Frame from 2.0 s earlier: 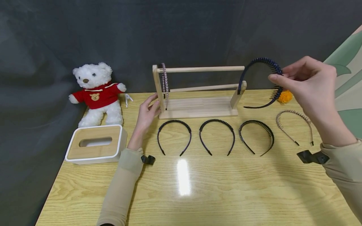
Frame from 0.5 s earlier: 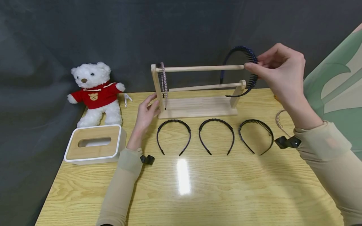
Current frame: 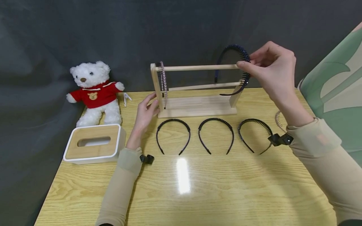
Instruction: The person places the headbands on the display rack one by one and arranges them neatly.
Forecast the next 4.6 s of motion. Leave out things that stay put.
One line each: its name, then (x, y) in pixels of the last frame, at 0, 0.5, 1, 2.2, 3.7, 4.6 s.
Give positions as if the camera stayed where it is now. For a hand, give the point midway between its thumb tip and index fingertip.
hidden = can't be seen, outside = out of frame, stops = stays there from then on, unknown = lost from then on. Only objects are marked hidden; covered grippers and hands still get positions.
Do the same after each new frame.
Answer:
navy blue toothed headband: (242, 51) (235, 50) (226, 50) (198, 56) (176, 64) (176, 70)
right hand: (249, 62) (241, 60) (231, 61) (202, 65) (180, 72) (193, 69)

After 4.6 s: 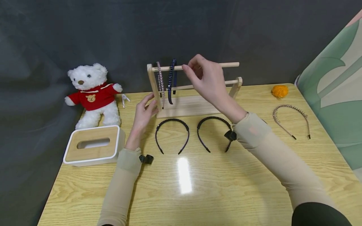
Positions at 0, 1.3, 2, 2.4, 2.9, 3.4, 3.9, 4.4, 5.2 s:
right hand: (190, 68) (239, 74) (261, 83) (270, 84) (283, 85) (294, 89) (299, 96) (301, 104) (299, 108)

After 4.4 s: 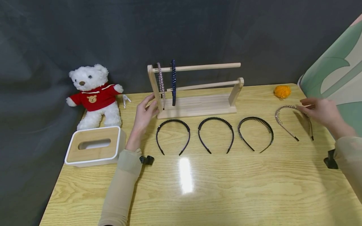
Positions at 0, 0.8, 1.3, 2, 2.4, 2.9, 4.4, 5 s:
pink wavy headband: (291, 107) (289, 107) (287, 105) (289, 105) (290, 104) (291, 102) (296, 94) (297, 90)
right hand: (304, 105) (302, 109) (303, 109) (304, 109) (306, 109) (308, 108) (312, 100) (309, 99)

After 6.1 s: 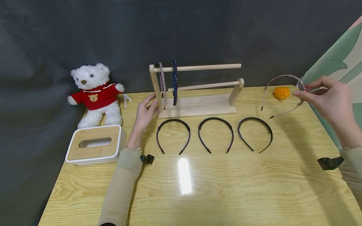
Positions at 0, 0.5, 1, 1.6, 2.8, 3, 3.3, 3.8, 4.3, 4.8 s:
pink wavy headband: (294, 77) (294, 72) (294, 65) (294, 57) (287, 45) (284, 44) (278, 43) (267, 44) (256, 43) (248, 43)
right hand: (304, 93) (302, 89) (302, 83) (301, 75) (292, 66) (288, 64) (283, 63) (274, 62) (262, 61) (255, 61)

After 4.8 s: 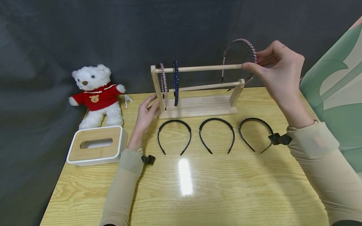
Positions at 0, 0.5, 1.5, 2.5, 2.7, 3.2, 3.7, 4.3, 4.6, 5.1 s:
pink wavy headband: (249, 43) (244, 45) (224, 47) (209, 50) (204, 53) (198, 59) (192, 65) (193, 68) (193, 70) (193, 72)
right hand: (256, 61) (250, 61) (230, 62) (214, 64) (209, 67) (201, 71) (195, 76) (194, 76) (195, 73) (218, 71)

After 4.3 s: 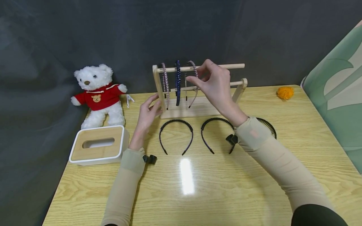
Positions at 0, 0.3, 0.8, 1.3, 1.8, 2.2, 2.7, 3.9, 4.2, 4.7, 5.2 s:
right hand: (196, 76) (197, 73) (220, 70) (253, 91) (269, 108) (269, 117) (269, 121) (269, 124) stops

